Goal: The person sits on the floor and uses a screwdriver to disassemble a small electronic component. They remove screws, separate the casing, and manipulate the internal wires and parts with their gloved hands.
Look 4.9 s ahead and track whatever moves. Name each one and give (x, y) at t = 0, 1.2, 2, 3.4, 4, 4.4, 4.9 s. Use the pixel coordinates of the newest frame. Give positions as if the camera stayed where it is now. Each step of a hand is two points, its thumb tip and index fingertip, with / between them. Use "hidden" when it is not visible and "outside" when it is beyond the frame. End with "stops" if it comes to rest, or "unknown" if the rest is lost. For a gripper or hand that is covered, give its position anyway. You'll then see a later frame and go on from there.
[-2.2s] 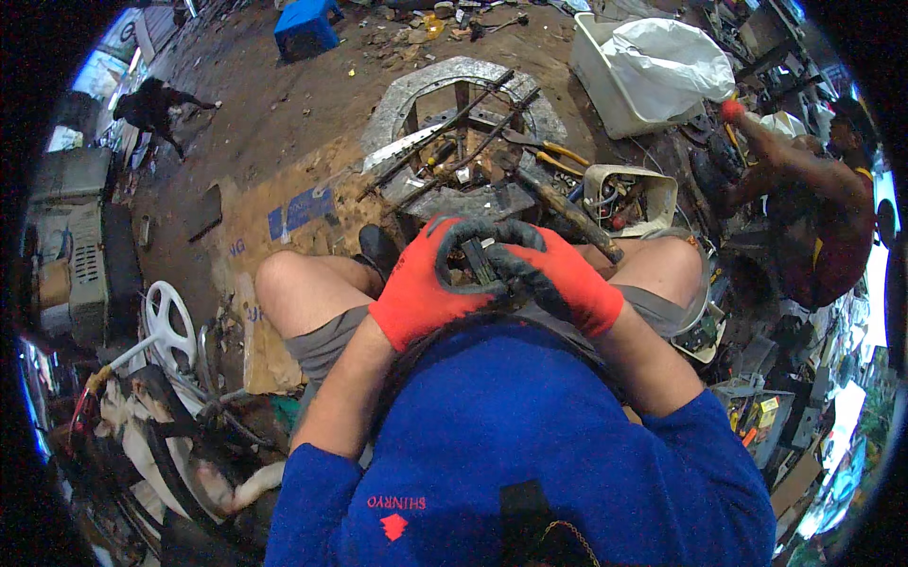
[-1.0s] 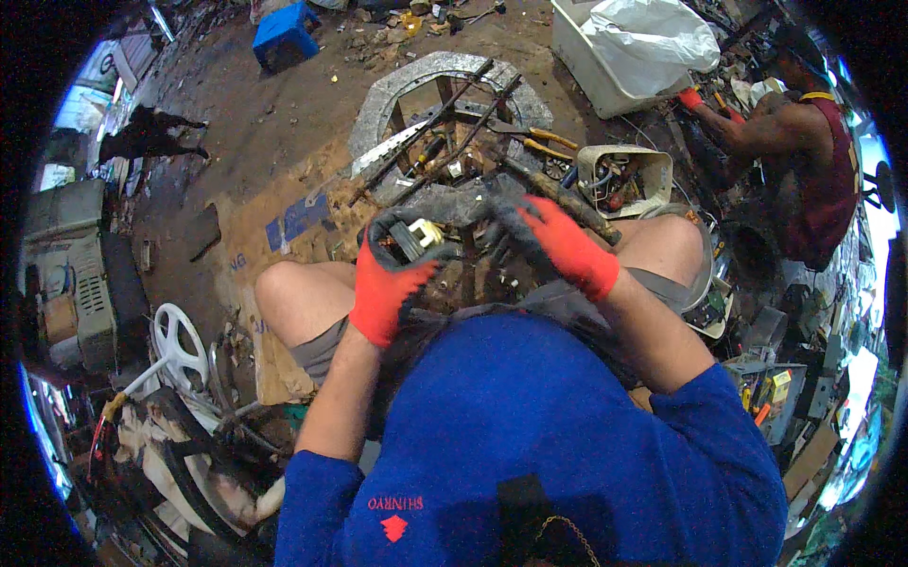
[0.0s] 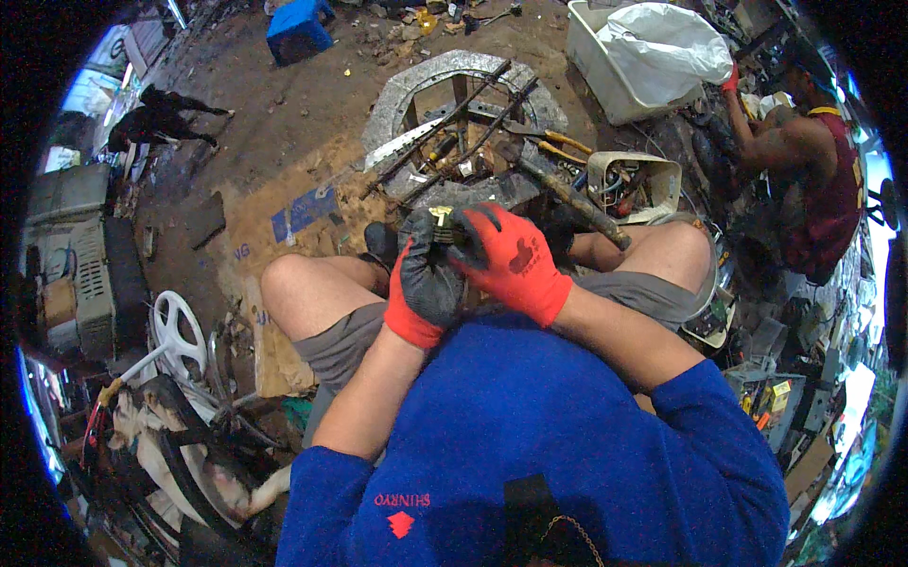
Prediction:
small metal transformer with copper winding: (443, 225) (466, 232) (472, 232) (438, 229) (431, 234) (438, 227) (442, 227)
claw hammer with worn handle: (565, 191) (565, 191) (565, 191) (526, 223) (535, 202) (531, 194) (522, 190)
left hand: (411, 223)/(436, 210) (442, 221)/(467, 208) (456, 237)/(474, 217) (426, 217)/(441, 214) (416, 211)/(443, 214) (422, 204)/(454, 201) (450, 232)/(461, 227)
right hand: (458, 261)/(463, 214) (506, 231)/(498, 211) (531, 211)/(533, 183) (519, 241)/(529, 205) (521, 204)/(534, 175) (522, 196)/(523, 167) (517, 203)/(521, 171)

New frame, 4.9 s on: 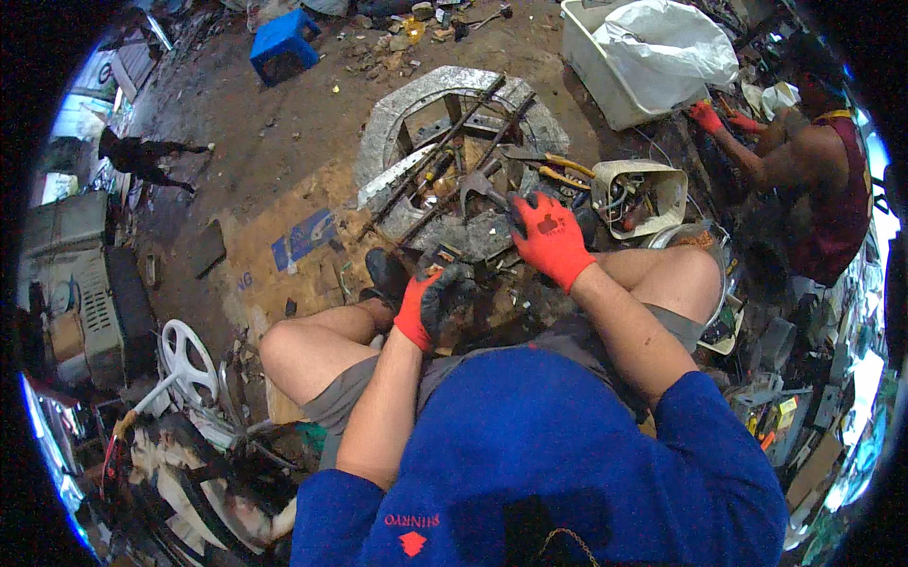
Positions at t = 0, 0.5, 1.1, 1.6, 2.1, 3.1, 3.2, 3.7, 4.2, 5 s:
small metal transformer with copper winding: (441, 264) (452, 288) (464, 288) (465, 288) (465, 285) (455, 256) (454, 254) (446, 255) hidden hidden
claw hammer with worn handle: (522, 220) (550, 214) stops
large screwdriver with black and yellow handle: (428, 179) (428, 179) (428, 179) (428, 179) (415, 181) (366, 194) (402, 174) (428, 176) (404, 184) (390, 191)
left hand: (450, 269)/(461, 261) (468, 292)/(474, 279) (358, 254)/(342, 246) (376, 277)/(367, 271) (352, 266)/(346, 253) (394, 293)/(402, 282) (415, 274)/(419, 259) (439, 264)/(434, 245) (425, 272)/(425, 258) (407, 279)/(408, 268)
right hand: (518, 235)/(519, 199) (485, 304)/(463, 259) (476, 307)/(467, 265) (480, 306)/(469, 270) (476, 304)/(469, 262) (470, 270)/(444, 239) (471, 266)/(442, 243) (460, 264)/(434, 240) (417, 209)/(429, 186) (406, 193)/(417, 184)

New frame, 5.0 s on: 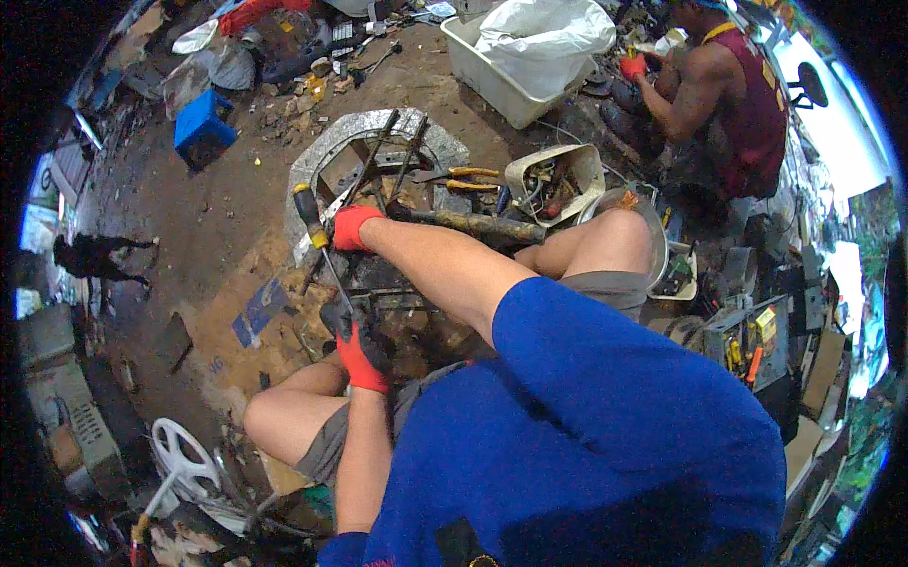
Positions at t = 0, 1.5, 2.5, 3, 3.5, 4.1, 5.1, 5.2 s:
large screwdriver with black and yellow handle: (321, 241) (376, 192) (399, 206) (424, 182) (387, 240) (421, 215) (640, 86) (660, 64)
left hand: (356, 318)/(356, 309) (395, 298)/(374, 280) (403, 288)/(366, 274) (390, 288)/(361, 279) (384, 294)/(375, 272) (391, 288)/(385, 269) (385, 294)/(349, 282) (395, 287)/(355, 273)
right hand: (337, 240)/(345, 229) (374, 230)/(369, 225) (393, 249)/(387, 222) (410, 236)/(409, 204) (404, 274)/(398, 264) (438, 252)/(434, 234) (644, 114)/(644, 107) (653, 109)/(643, 91)

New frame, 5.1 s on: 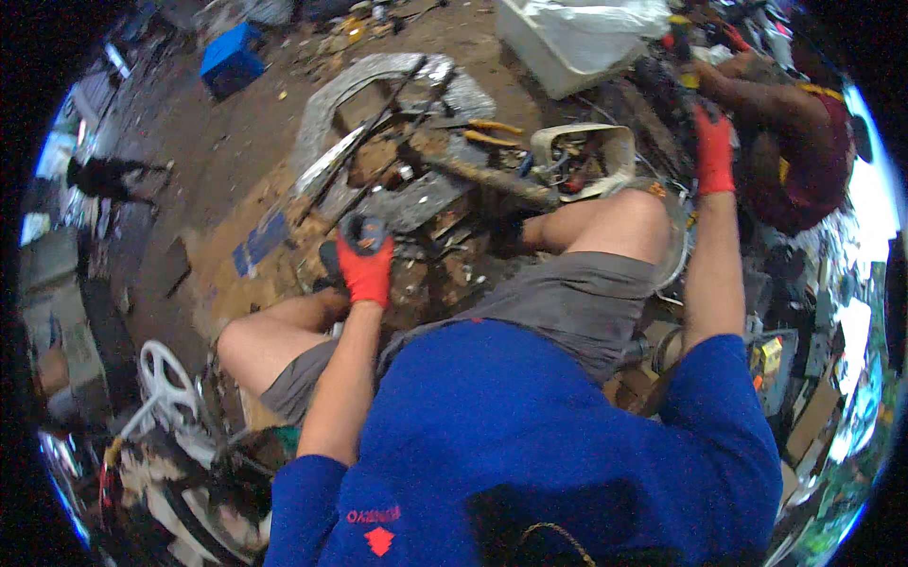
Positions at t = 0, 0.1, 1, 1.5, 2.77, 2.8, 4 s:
small metal transformer with copper winding: (370, 234) (377, 231) (391, 230) (388, 229) (395, 224) stops
large screwdriver with black and yellow handle: (690, 81) (709, 60) (410, 163) (372, 166) (375, 176) stops
left hand: (385, 238)/(349, 220) (396, 232)/(357, 212) (408, 226)/(363, 217) (409, 226)/(361, 215) (400, 226)/(367, 214) stops
right hand: (689, 104)/(690, 98) (699, 95)/(690, 75) (408, 193)/(401, 162) (368, 195)/(368, 174) (370, 204)/(373, 166) stops

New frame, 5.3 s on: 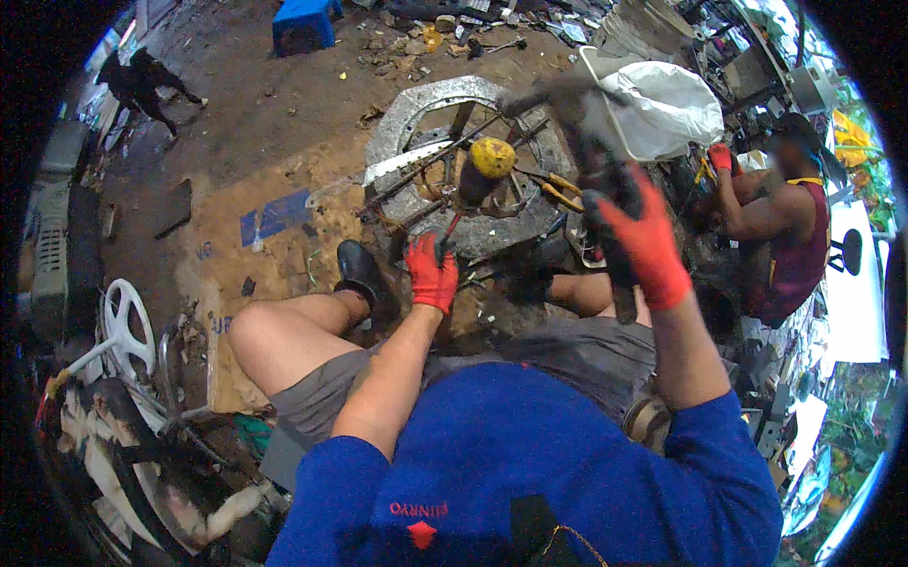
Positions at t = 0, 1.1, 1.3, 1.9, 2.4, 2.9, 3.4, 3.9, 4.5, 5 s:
claw hammer with worn handle: (603, 177) (683, 116) (666, 136) (657, 139) (733, 129) (584, 213) (605, 207) (687, 161) (586, 237) (695, 219)
large screwdriver with black and yellow handle: (467, 203) (466, 205) (477, 195) (474, 204) (471, 209) (469, 220) (464, 216) (460, 212) (466, 210) (446, 198)
right hand: (590, 201)/(611, 158) (687, 181)/(696, 112) (671, 208)/(677, 130) (669, 197)/(671, 140) (689, 195)/(700, 144) (590, 254)/(589, 200) (622, 267)/(621, 214) (644, 258)/(661, 188) (591, 265)/(586, 202) (630, 201)/(637, 138)

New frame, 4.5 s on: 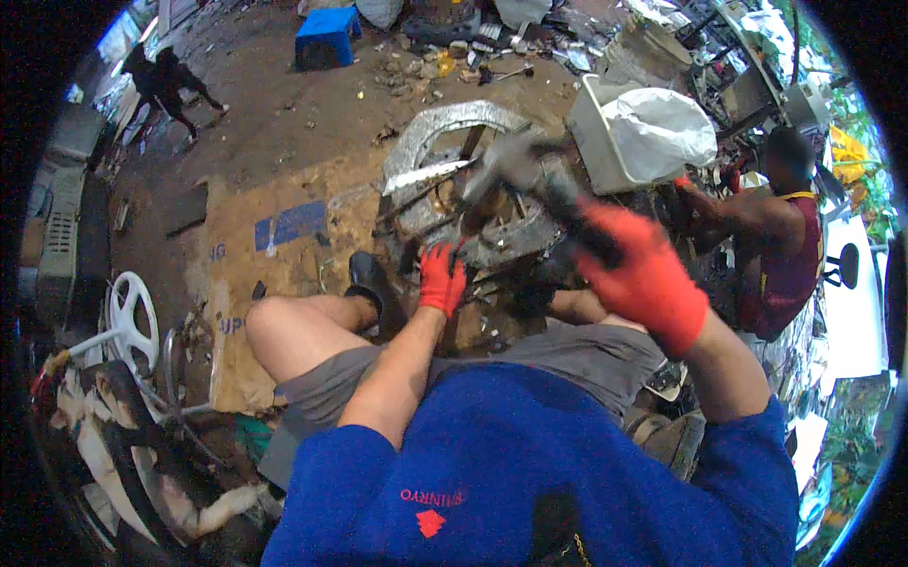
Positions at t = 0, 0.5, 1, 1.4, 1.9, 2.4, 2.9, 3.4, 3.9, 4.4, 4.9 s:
small metal transformer with copper winding: hidden hidden hidden (440, 260) (424, 260) (435, 266) (448, 272) (451, 268) (477, 275) (465, 265) (451, 273)
claw hammer with worn handle: (573, 213) (648, 192) (608, 264) (578, 252) (560, 251) (588, 270) stops
large screwdriver with black and yellow handle: (470, 224) (452, 212) (355, 170) (359, 166) (350, 181) (425, 205) (473, 236) (480, 219) (525, 199) (562, 195) (559, 211)
left hand: (460, 252)/(450, 232) (446, 259)/(435, 240) (410, 236)/(408, 230) (432, 231)/(441, 235) (414, 245)/(404, 234) (437, 264)/(432, 247) (462, 264)/(446, 242) (463, 278)/(451, 253) (492, 291)/(482, 257) (490, 283)/(471, 247) (475, 279)/(461, 259)
right hand: (582, 258)/(577, 204) (614, 202)/(620, 151) (538, 261)/(547, 228) (511, 243)/(520, 216) (505, 252)/(511, 223) (492, 248)/(508, 206) (461, 257)/(459, 244) (465, 243)/(464, 231) (491, 210)/(490, 219) (545, 179)/(532, 209) (535, 197)/(527, 232)

